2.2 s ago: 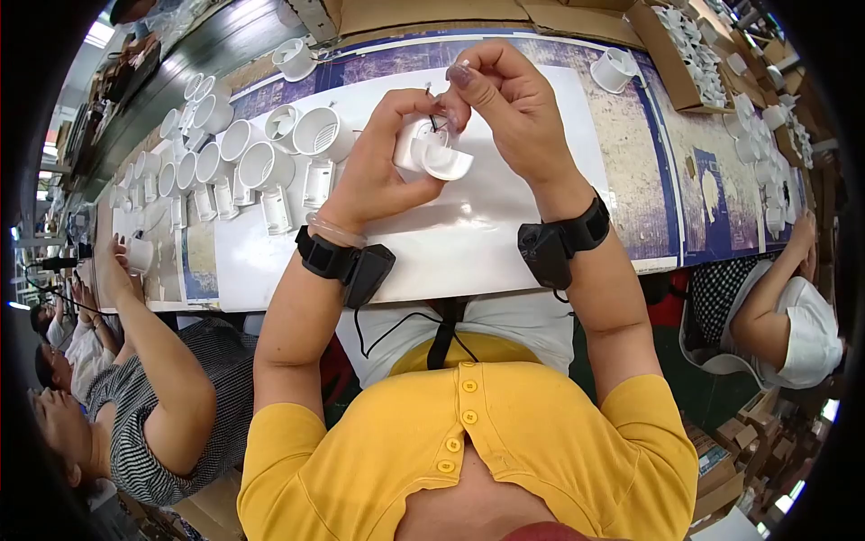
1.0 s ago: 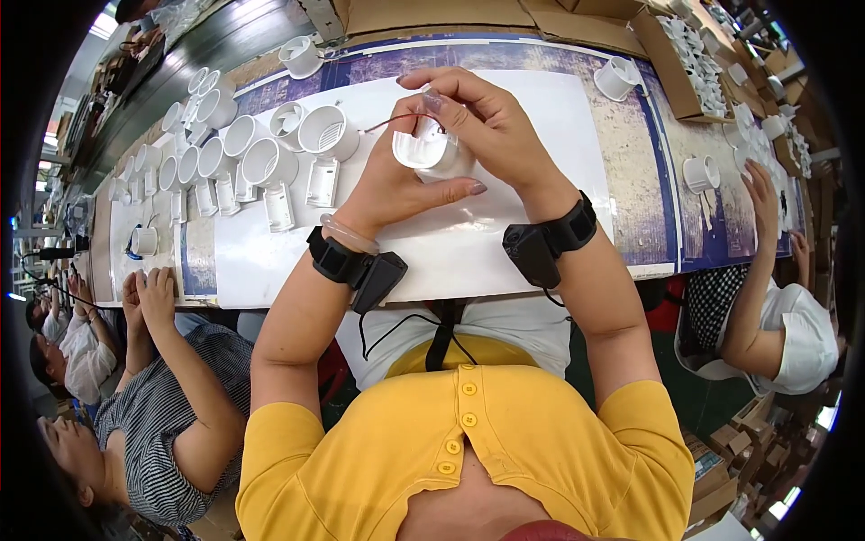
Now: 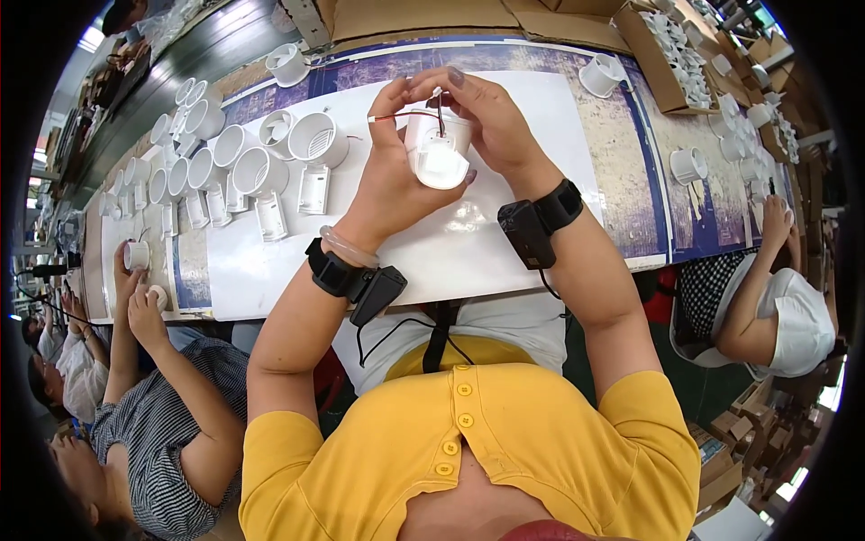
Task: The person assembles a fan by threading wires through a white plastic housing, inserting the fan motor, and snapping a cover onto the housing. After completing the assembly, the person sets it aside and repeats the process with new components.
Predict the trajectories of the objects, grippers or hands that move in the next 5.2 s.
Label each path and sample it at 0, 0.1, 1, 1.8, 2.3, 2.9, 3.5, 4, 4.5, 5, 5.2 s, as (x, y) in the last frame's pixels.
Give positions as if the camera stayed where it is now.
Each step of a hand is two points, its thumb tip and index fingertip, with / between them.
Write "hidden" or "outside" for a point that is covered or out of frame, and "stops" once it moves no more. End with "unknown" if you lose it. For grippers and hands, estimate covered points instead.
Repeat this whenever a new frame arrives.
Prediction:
white fan assembly with handle and wires: (439, 143) (444, 144) (412, 125) (456, 108) (426, 120) (434, 139) (465, 112) (443, 110) (477, 108) (464, 109) (467, 109)
left hand: (469, 174)/(407, 80) (472, 176)/(406, 78) (451, 151)/(390, 66) (407, 97)/(423, 78) (364, 94)/(390, 85) (395, 110)/(375, 87) (480, 149)/(433, 63) (463, 130)/(413, 57) (472, 144)/(447, 77) (467, 137)/(420, 59) (468, 135)/(418, 54)
right hand: (452, 75)/(419, 95) (448, 80)/(417, 100) (445, 79)/(416, 76) (480, 66)/(444, 69) (465, 82)/(426, 83) (439, 93)/(418, 88) (503, 68)/(483, 68) (489, 78)/(459, 64) (533, 56)/(482, 60) (517, 54)/(457, 75) (525, 50)/(461, 71)

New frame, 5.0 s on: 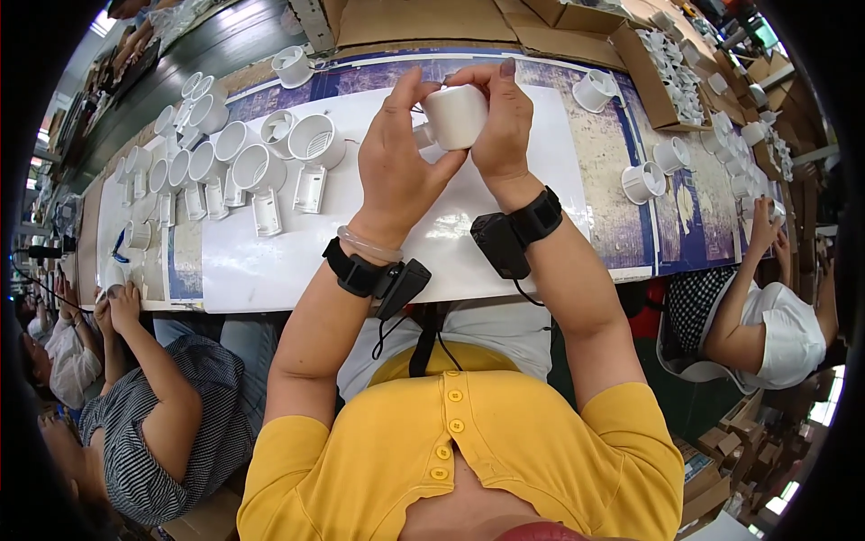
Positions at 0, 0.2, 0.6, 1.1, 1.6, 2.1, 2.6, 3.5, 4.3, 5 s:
white fan assembly with handle and wires: (456, 118) (458, 118) (441, 129) (435, 129) (412, 135) (168, 251) stops
white fan housing with grille and handle: (316, 143) (316, 143) (316, 143) (316, 143) (316, 143) (316, 143) (316, 143) (408, 160) (424, 203) (441, 195)
white fan motor insert with wires: hidden hidden hidden hidden hidden hidden hidden (705, 188) (705, 188) (577, 133)
white fan motor insert with wires: (672, 154) (672, 154) (672, 154) (672, 154) (672, 154) (672, 154) (672, 154) (633, 136) (322, 105) (322, 105)
left hand: (459, 146)/(417, 69) (459, 145)/(415, 65) (459, 149)/(394, 69) (455, 155)/(397, 78) (418, 175)/(342, 99) (185, 268)/(151, 259) (322, 169)/(283, 118) (430, 181)/(407, 119) (433, 235)/(436, 189) (449, 222)/(442, 198)
right hand: (509, 67)/(451, 86) (517, 64)/(456, 82) (451, 94)/(436, 93) (446, 98)/(434, 94) (467, 105)/(441, 81) (484, 76)/(459, 59) (471, 75)/(459, 68) (638, 123)/(648, 117) (454, 56)/(446, 38) (574, 130)/(584, 94)

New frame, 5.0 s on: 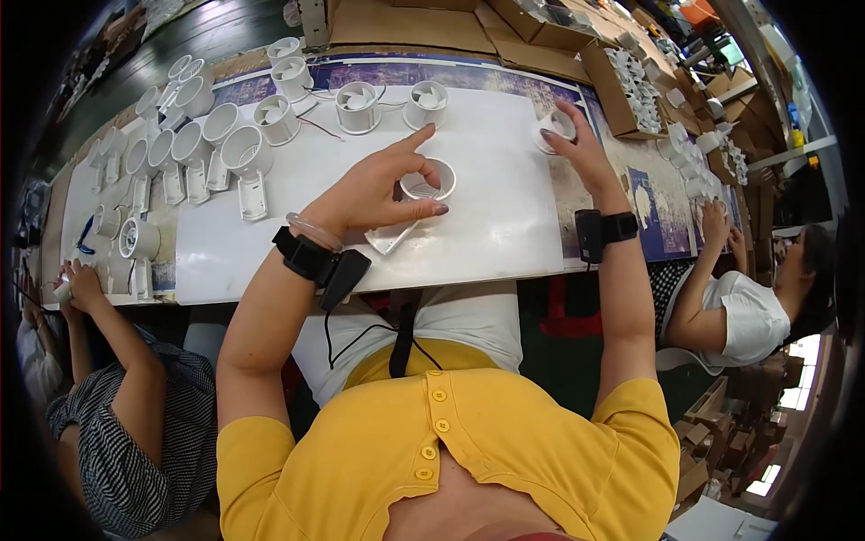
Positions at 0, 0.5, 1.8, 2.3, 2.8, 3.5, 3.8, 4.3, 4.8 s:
white fan housing with grille and handle: (427, 184) (408, 163) (362, 109) (363, 107) (366, 106) (367, 92) (377, 102) stops
white fan motor insert with wires: (556, 131) (400, 89) (473, 59) (468, 62) (463, 79) (431, 89) (439, 127) (430, 154) (430, 154)
left hand: (434, 210)/(427, 188) (417, 160)/(394, 150) (375, 140)/(347, 84) (370, 139)/(342, 79) (369, 139)/(346, 86) (366, 120)/(353, 75) (371, 129)/(354, 84) (373, 135)/(360, 89) (373, 132)/(367, 99)
right hand: (544, 134)/(554, 103) (396, 111)/(398, 65) (456, 79)/(443, 51) (453, 96)/(462, 44) (446, 123)/(453, 53) (407, 136)/(421, 67) (429, 156)/(422, 96) (409, 120)/(411, 102) (399, 121)/(398, 111)

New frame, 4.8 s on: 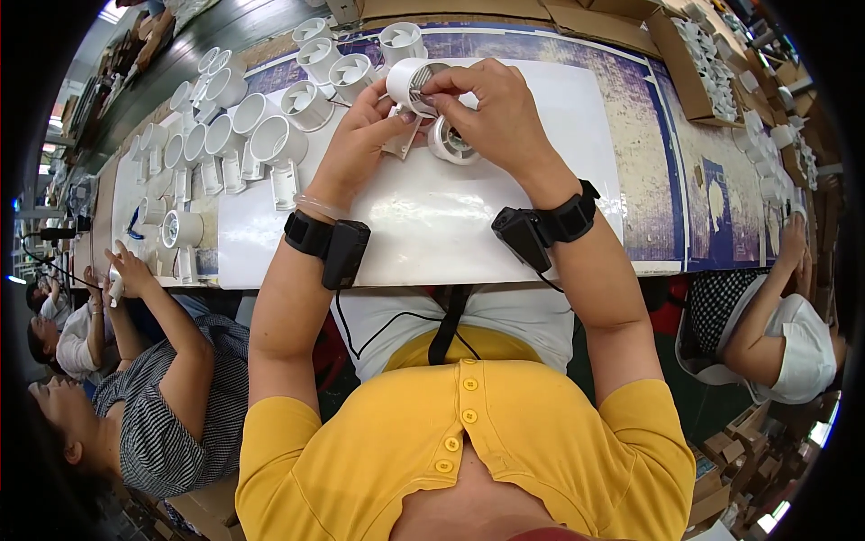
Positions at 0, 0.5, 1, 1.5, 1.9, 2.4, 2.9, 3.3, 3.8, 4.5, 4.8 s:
white fan housing with grille and handle: (416, 87) (421, 89) (422, 91) (417, 91) (426, 94) (429, 96) (430, 93) (436, 93) (428, 85) stops
right hand: (438, 100)/(435, 90) (444, 102)/(435, 93) (441, 109)/(434, 99) (437, 106)/(430, 98) (442, 111)/(436, 107) (443, 115)/(437, 108) (446, 116)/(442, 107) (446, 109)/(443, 103) (434, 112)/(430, 102) (443, 115)/(430, 101) (439, 119)/(428, 106)

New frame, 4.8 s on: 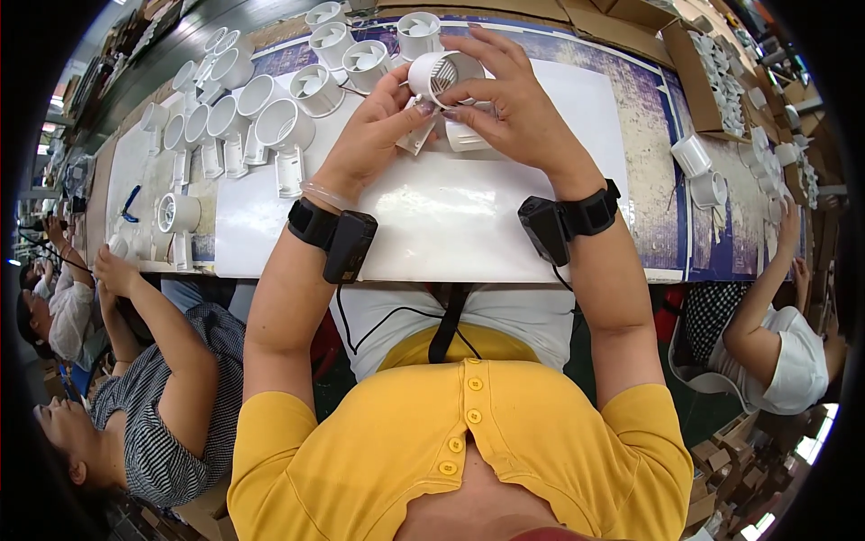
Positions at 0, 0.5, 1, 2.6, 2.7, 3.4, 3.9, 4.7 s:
white fan housing with grille and handle: (443, 80) (438, 74) (425, 70) (456, 87) (457, 89) (455, 100) (464, 109) (465, 121)
white fan motor insert with wires: (469, 127) (469, 127) (488, 83) (457, 63) (458, 64) (457, 81) (470, 92) (474, 105)
left hand: (428, 102)/(427, 65) (425, 98)/(418, 59) (420, 95)/(400, 58) (434, 117)/(431, 111) (434, 118)/(430, 112) (434, 141)/(434, 133) (439, 153)/(440, 143) (439, 166)/(438, 155)
right hand: (454, 113)/(445, 99) (452, 109)/(449, 77) (471, 99)/(476, 54) (466, 88)/(442, 49) (465, 88)/(440, 49) (467, 108)/(439, 70) (459, 117)/(444, 71) (456, 128)/(438, 81)

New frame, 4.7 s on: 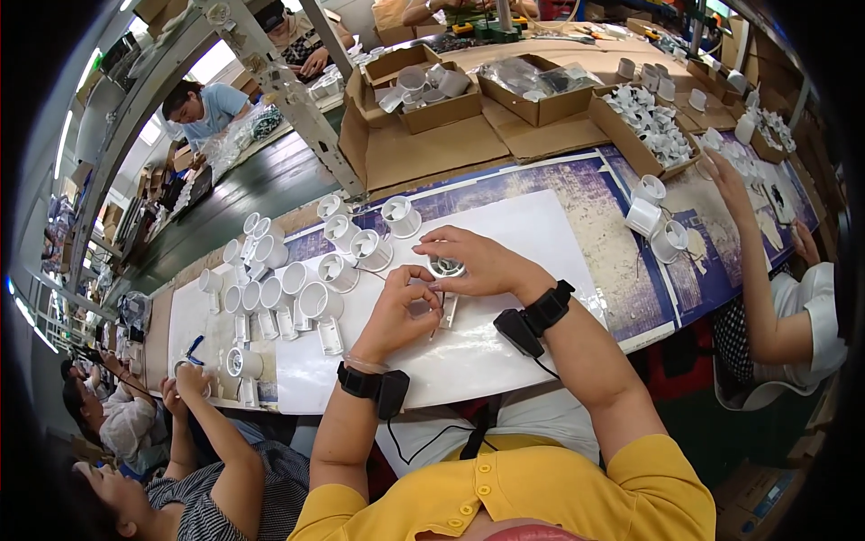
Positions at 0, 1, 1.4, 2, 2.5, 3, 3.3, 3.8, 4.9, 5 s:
left hand: (437, 316)/(434, 307) (434, 320)/(432, 313) (433, 320)/(430, 313) (434, 319)/(432, 314) (432, 318)/(431, 314) (433, 320)/(431, 314) (431, 318)/(430, 314) (436, 320)/(433, 316) (416, 258)/(392, 220) (420, 239)/(388, 193)
right hand: (441, 284)/(418, 252) (438, 280)/(422, 262) (436, 281)/(422, 264) (613, 169)/(634, 127) (698, 165)/(703, 124) unknown

